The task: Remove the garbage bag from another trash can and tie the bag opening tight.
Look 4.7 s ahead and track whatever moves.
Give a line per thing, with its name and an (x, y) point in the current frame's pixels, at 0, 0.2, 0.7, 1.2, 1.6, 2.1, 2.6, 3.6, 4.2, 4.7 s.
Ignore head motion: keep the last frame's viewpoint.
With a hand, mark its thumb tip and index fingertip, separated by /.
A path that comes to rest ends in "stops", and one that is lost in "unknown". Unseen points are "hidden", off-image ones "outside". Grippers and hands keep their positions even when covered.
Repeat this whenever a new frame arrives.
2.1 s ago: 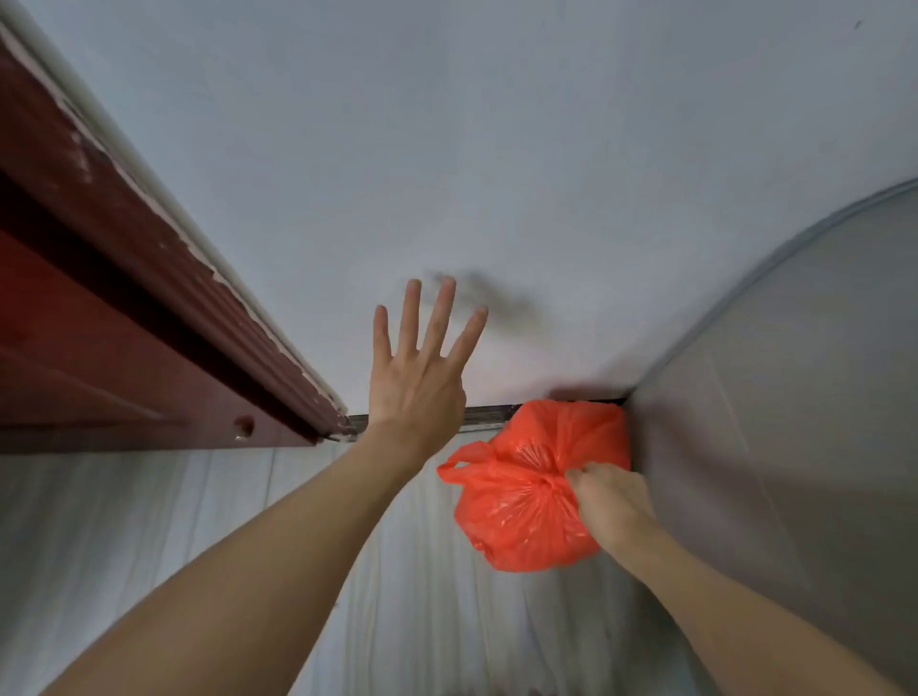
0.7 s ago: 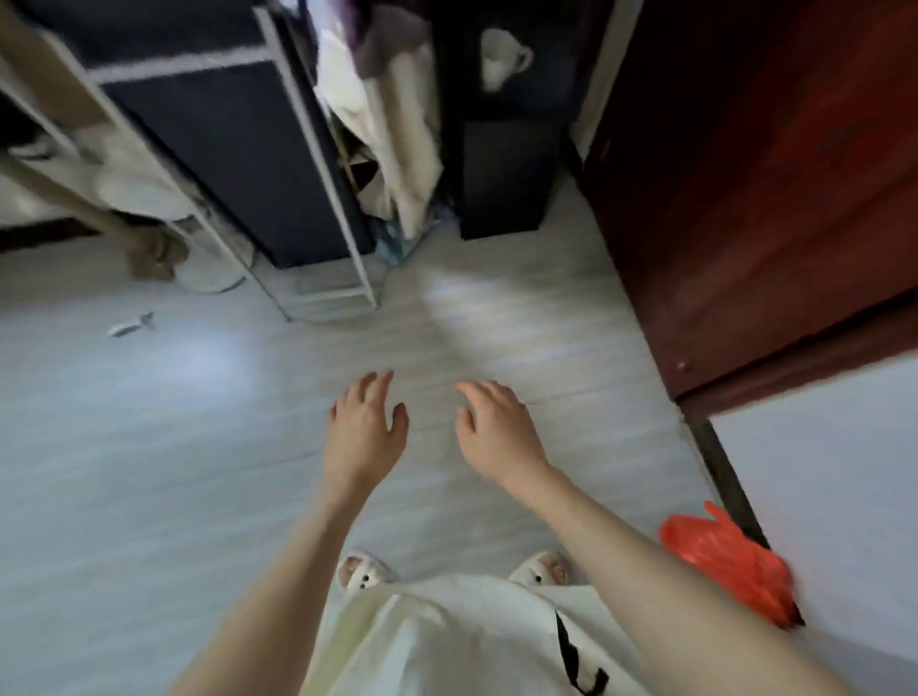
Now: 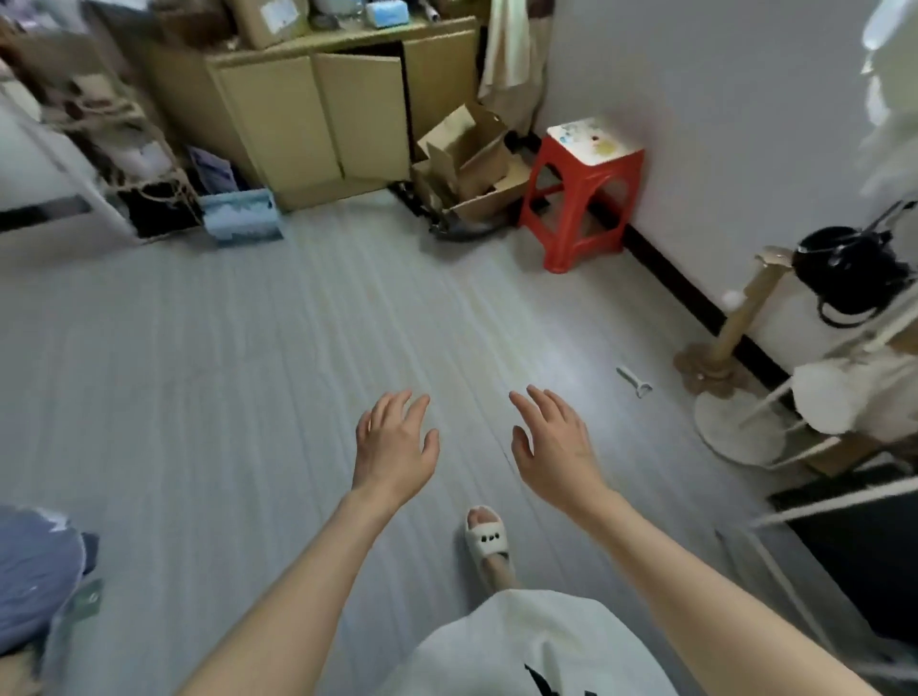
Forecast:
left hand: (432, 425)/(422, 388) (363, 342)/(350, 319) (104, 278)/(92, 271) outside outside outside outside outside outside outside
right hand: (518, 430)/(514, 392) (433, 330)/(427, 303) (154, 241)/(146, 231) outside outside outside outside outside outside outside

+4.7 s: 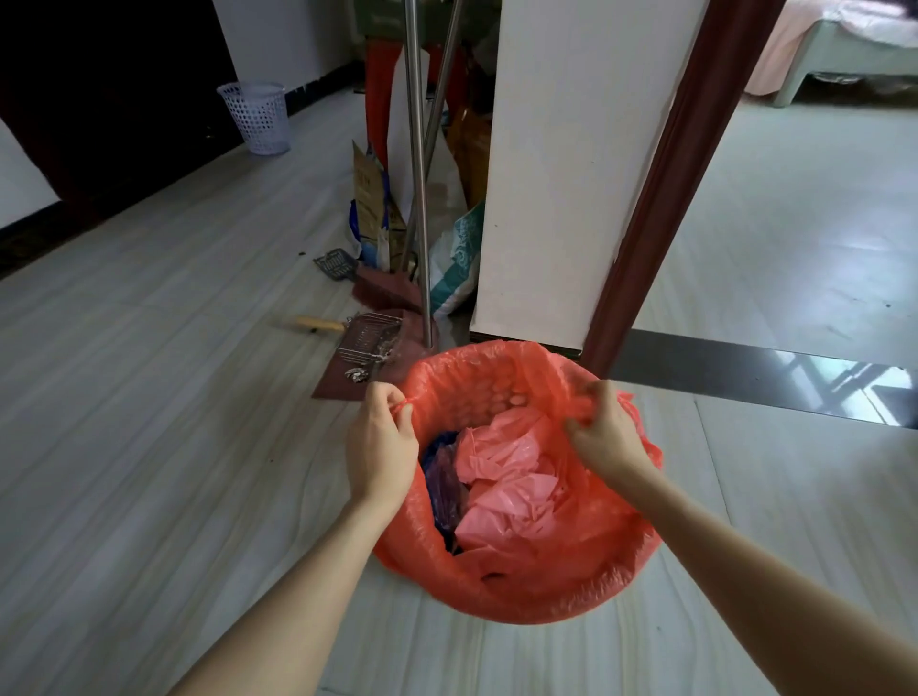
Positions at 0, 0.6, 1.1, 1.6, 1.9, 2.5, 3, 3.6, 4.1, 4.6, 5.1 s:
red plastic garbage bag: (514, 482) (507, 493) (517, 505) (530, 525) (536, 551) (521, 499) (525, 390) (785, 412) outside outside outside
left hand: (405, 405)/(401, 402) (402, 390)/(393, 388) (419, 398)/(427, 377) (415, 446)/(405, 425) (411, 513)/(380, 479) (438, 508)/(413, 462) (469, 328)/(476, 318) (793, 327)/(705, 119) outside/(852, 654) (915, 656)/(866, 617) outside
right hand: (569, 414)/(578, 384) (560, 392)/(565, 382) (552, 374)/(549, 350) (585, 441)/(592, 417) (639, 488)/(661, 452) (587, 525)/(601, 464) (607, 321)/(582, 309) outside outside outside outside

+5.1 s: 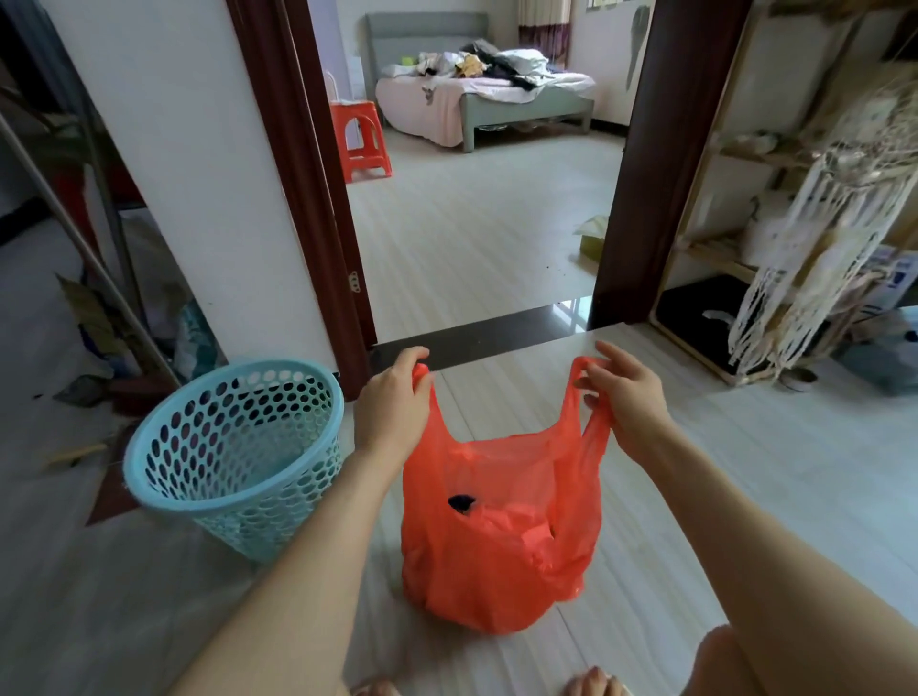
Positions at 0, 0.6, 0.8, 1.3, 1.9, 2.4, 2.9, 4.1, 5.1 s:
red plastic garbage bag: (499, 524) (500, 527) (503, 521) (514, 497) (517, 510) (522, 511) (524, 510) (518, 528) (521, 551)
left hand: (426, 364)/(422, 339) (447, 489)/(445, 433) (446, 466)/(447, 462) (420, 391)/(436, 406) (480, 444)/(477, 446) (479, 498)/(484, 476) (480, 454)/(482, 446) (506, 458)/(511, 470) (496, 472)/(498, 474)
right hand: (587, 373)/(594, 342) (542, 455)/(546, 397) (564, 420)/(549, 439) (602, 373)/(607, 376) (547, 470)/(559, 441) (615, 447)/(601, 451) (558, 474)/(580, 458) (544, 477)/(539, 476) (540, 484)/(527, 483)

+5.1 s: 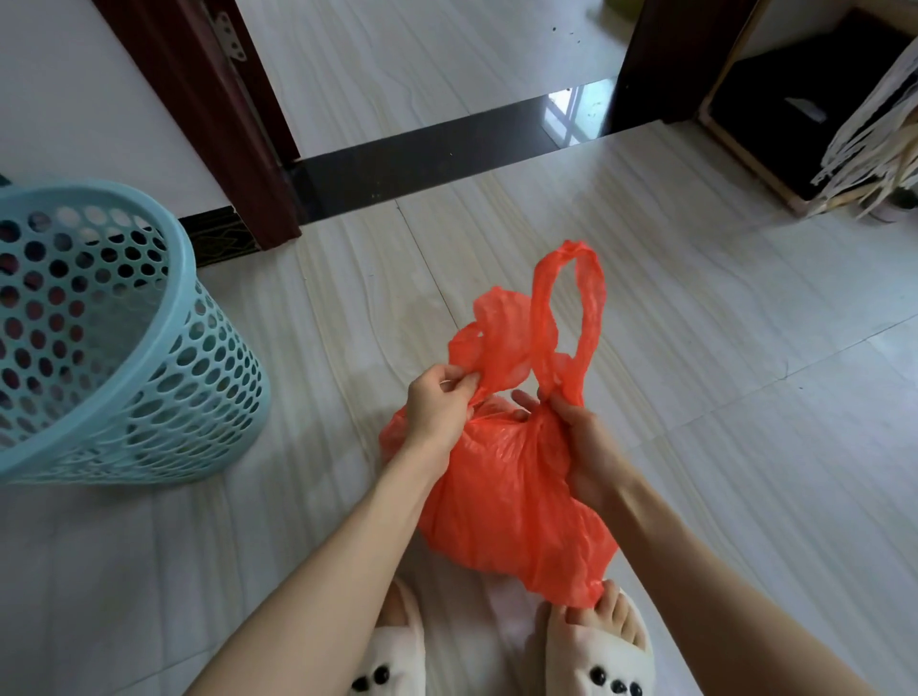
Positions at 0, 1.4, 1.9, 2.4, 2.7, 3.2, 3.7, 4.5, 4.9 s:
left hand: (473, 372)/(476, 376) (448, 411)/(462, 378) (478, 407)/(473, 390) (483, 417)/(486, 380) (496, 436)/(493, 388) (483, 415)/(479, 417) (480, 402)/(476, 393) (459, 413)/(471, 420) (451, 421)/(440, 441)
right hand: (541, 389)/(522, 395) (501, 422)/(483, 423) (493, 427)/(512, 442) (509, 427)/(495, 426) (516, 424)/(480, 428) (526, 383)/(514, 424) (524, 393)/(500, 403) (518, 376)/(499, 381) (563, 385)/(575, 387)

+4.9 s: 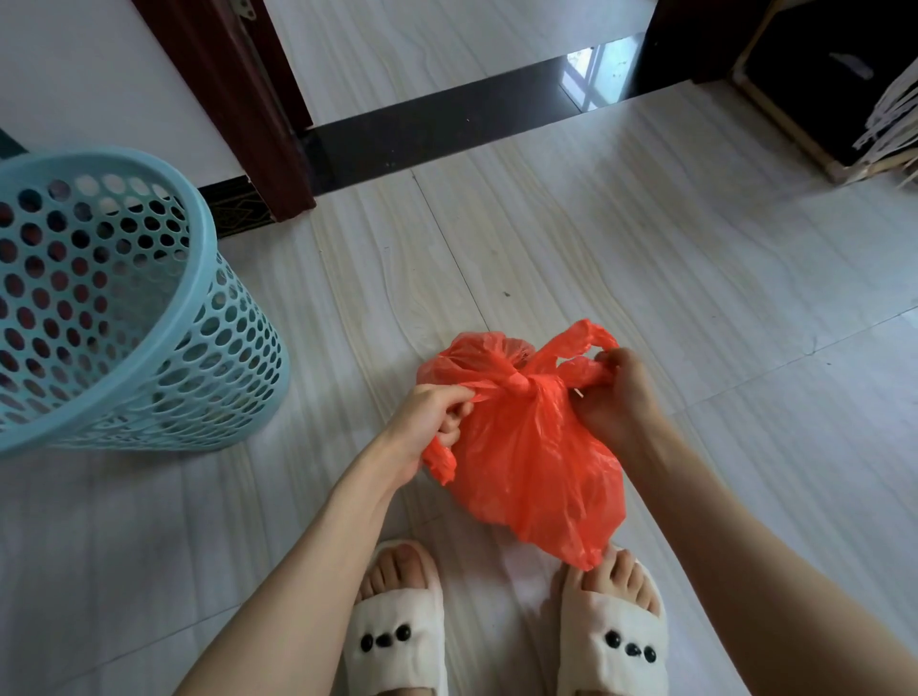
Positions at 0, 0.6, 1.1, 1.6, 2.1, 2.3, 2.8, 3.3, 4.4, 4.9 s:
red plastic garbage bag: (528, 448) (522, 458) (532, 436) (521, 428) (488, 453) (488, 452) (498, 477) (529, 451) (467, 450) (468, 447)
left hand: (472, 392)/(461, 412) (406, 433)/(391, 446) (420, 322)/(489, 333) (487, 362)/(471, 363) (509, 378)/(489, 333) (556, 418)/(490, 345) (517, 386)/(502, 414) (504, 363)/(520, 368) (481, 412)/(494, 408) (453, 369)/(468, 360)
right hand: (585, 357)/(598, 360) (661, 421)/(667, 402) (662, 360)/(649, 358) (599, 349)/(592, 364) (635, 366)/(637, 360) (641, 366)/(644, 356) (563, 343)/(552, 341) (635, 305)/(636, 307) (524, 414)/(519, 410) (510, 411)/(517, 414)

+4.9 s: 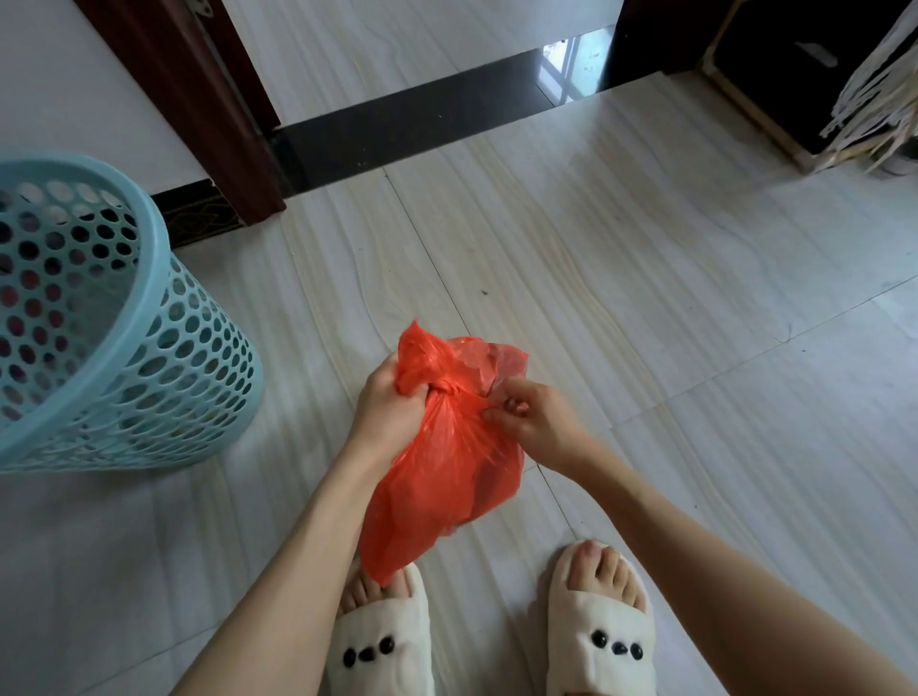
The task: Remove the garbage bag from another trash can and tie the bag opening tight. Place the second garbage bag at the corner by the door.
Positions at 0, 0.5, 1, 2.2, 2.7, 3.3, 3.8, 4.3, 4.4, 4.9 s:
red plastic garbage bag: (445, 452) (443, 426) (450, 453) (466, 427) outside hidden hidden hidden hidden hidden
left hand: (428, 372)/(443, 363) (408, 391)/(399, 370) (439, 401)/(445, 383) (414, 354)/(404, 391) (714, 168)/(566, 172) unknown
right hand: (487, 413)/(493, 416) (482, 434)/(481, 433) (450, 388)/(450, 396) (520, 383)/(520, 401) outside unknown

